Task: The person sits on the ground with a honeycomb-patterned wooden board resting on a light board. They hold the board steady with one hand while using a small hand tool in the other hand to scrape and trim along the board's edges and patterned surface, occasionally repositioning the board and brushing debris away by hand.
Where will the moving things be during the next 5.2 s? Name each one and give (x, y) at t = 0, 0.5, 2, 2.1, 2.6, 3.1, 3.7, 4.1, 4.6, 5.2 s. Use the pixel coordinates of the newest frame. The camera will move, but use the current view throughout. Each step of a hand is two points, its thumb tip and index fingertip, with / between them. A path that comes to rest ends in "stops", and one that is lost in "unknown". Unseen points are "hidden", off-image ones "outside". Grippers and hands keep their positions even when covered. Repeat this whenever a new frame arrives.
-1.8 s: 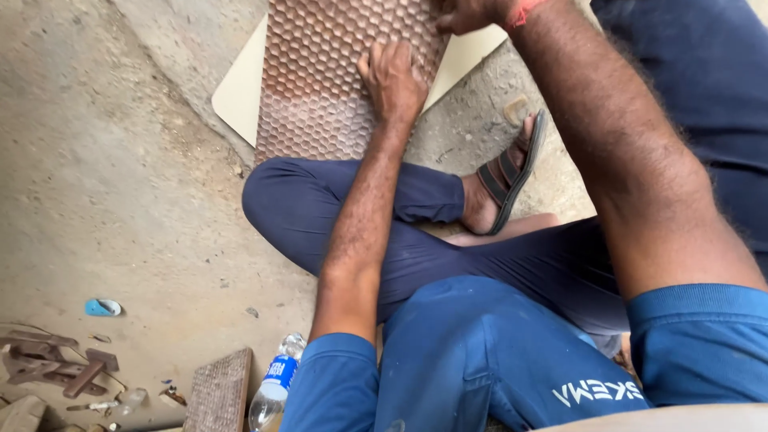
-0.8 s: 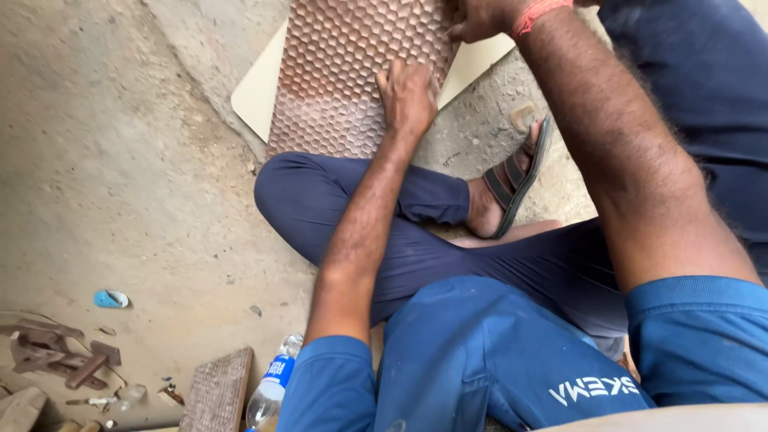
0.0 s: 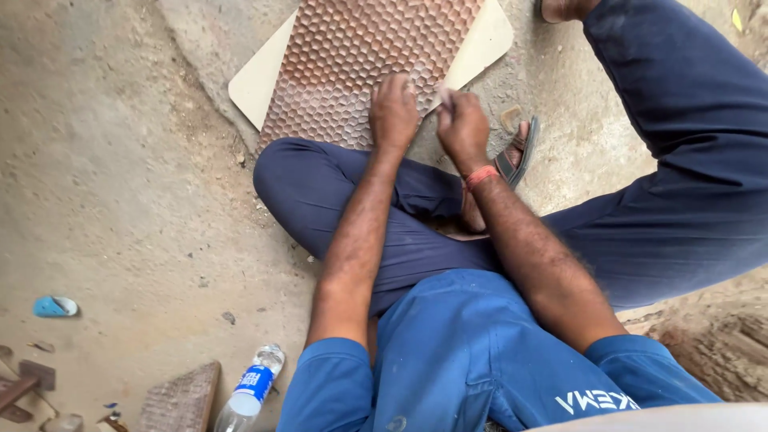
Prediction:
small thin scraping tool: (445, 96) (450, 90) hidden hidden hidden hidden hidden hidden (444, 76) (439, 82)
left hand: (411, 93)/(410, 80) (415, 124)/(424, 88) (405, 116)/(379, 33) stops
right hand: (440, 109)/(447, 94) (452, 99)/(455, 82) (420, 85)/(429, 82) (421, 85)/(430, 82) (421, 82)/(427, 79) (420, 86)/(428, 79) (422, 83)/(432, 79) (420, 85)/(430, 80) (445, 72)/(450, 69) (435, 86)/(442, 83)

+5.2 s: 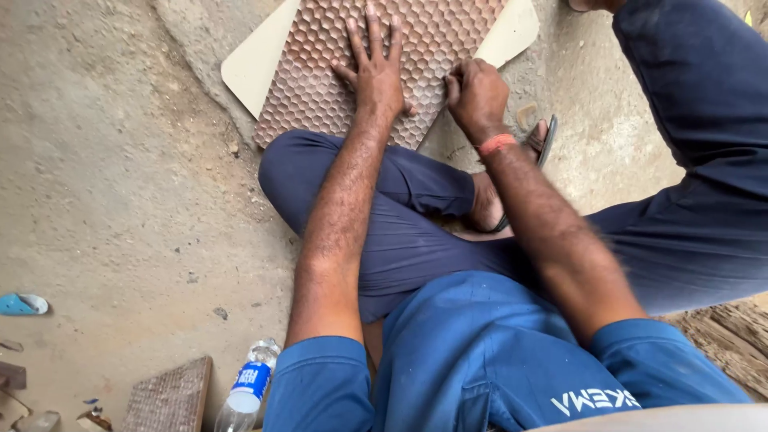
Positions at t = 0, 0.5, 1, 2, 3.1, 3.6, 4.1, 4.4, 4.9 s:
right hand: (449, 78)/(457, 76) (450, 72)/(459, 74) (453, 71)/(463, 70) (445, 81)/(453, 79) (449, 73)/(457, 72) (455, 66)/(461, 66) (457, 78)/(465, 78) (452, 84)/(460, 83) (445, 91)/(453, 93)

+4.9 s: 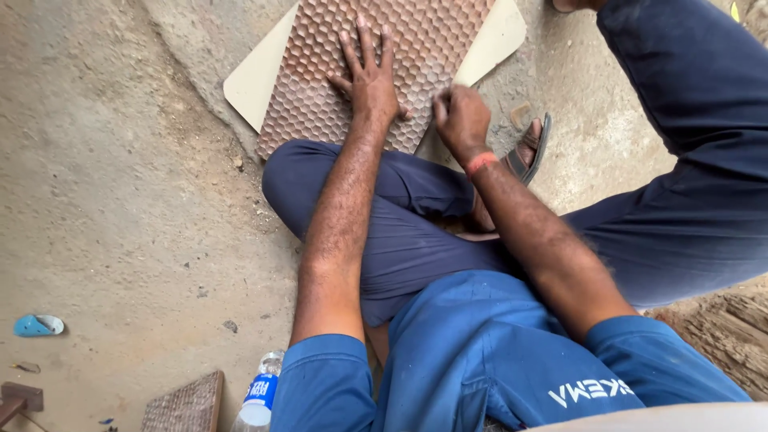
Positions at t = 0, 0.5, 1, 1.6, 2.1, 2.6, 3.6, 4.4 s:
small thin scraping tool: (443, 95) (460, 74) (456, 80) (451, 65) (448, 68) (456, 61) hidden hidden
right hand: (437, 98)/(445, 100) (451, 76)/(460, 78) (446, 77)/(456, 80) (445, 72)/(455, 70) (443, 72)/(452, 74) (448, 66)/(459, 68) stops

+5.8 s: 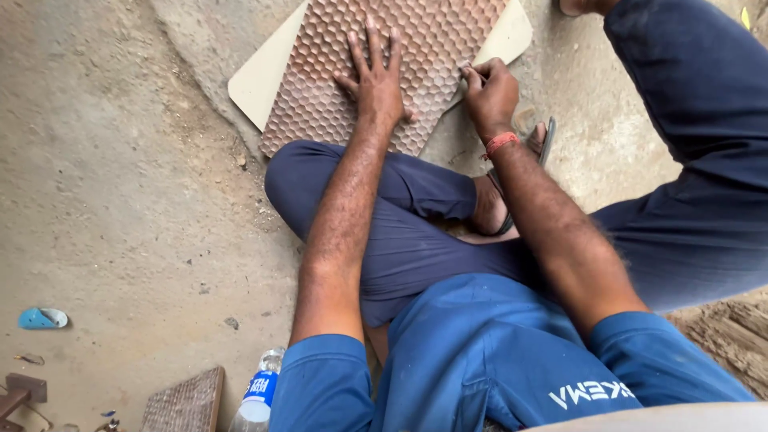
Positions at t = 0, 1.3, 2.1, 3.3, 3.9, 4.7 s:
small thin scraping tool: (473, 72) (461, 58) (461, 60) hidden hidden hidden
right hand: (467, 68)/(478, 74) (450, 62)/(465, 65) (451, 64)/(468, 66) (447, 69)/(462, 69) (454, 57)/(463, 58) (454, 46)/(467, 48)

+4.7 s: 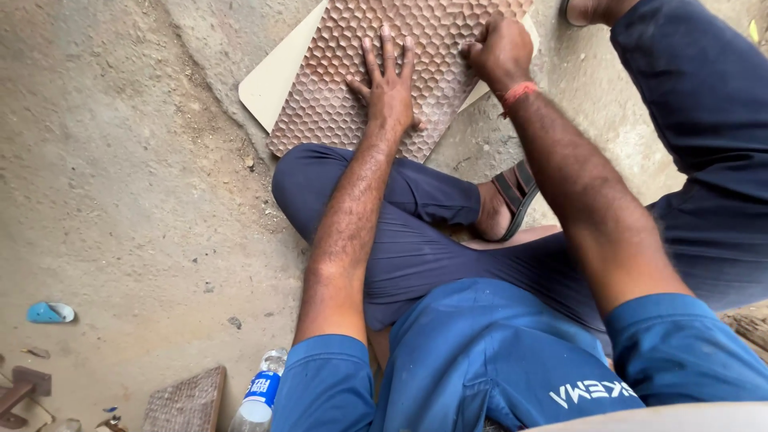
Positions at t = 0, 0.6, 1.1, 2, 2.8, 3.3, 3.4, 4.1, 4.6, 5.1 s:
small thin scraping tool: hidden hidden hidden hidden (517, 43) (494, 45) (494, 38) hidden hidden hidden
left hand: (426, 126)/(409, 40) (425, 122)/(409, 37) (426, 123)/(411, 42) (427, 123)/(414, 39) (458, 117)/(460, 51) (464, 111)/(457, 53) (463, 112)/(456, 53) (453, 124)/(443, 46) stops
right hand: (464, 49)/(477, 51) (468, 49)/(478, 48) (472, 44)/(485, 44) (480, 42)/(493, 35) (502, 38)/(516, 51) (483, 43)/(491, 43) (480, 38)/(488, 39) (464, 50)/(470, 47) (465, 49)/(472, 47) (474, 29)/(481, 33)

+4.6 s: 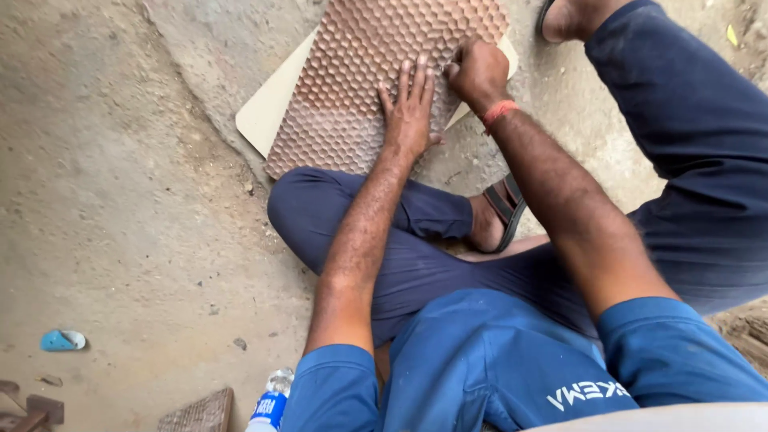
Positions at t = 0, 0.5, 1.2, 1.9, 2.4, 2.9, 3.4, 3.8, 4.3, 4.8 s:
right hand: (448, 72)/(454, 70) (455, 54)/(462, 57) (459, 49)/(466, 51) (476, 20)/(485, 24) (473, 30)/(484, 32) (484, 38)/(480, 31) (481, 18)/(491, 15) (489, 6)/(501, 0) outside (495, 15)/(511, 14)

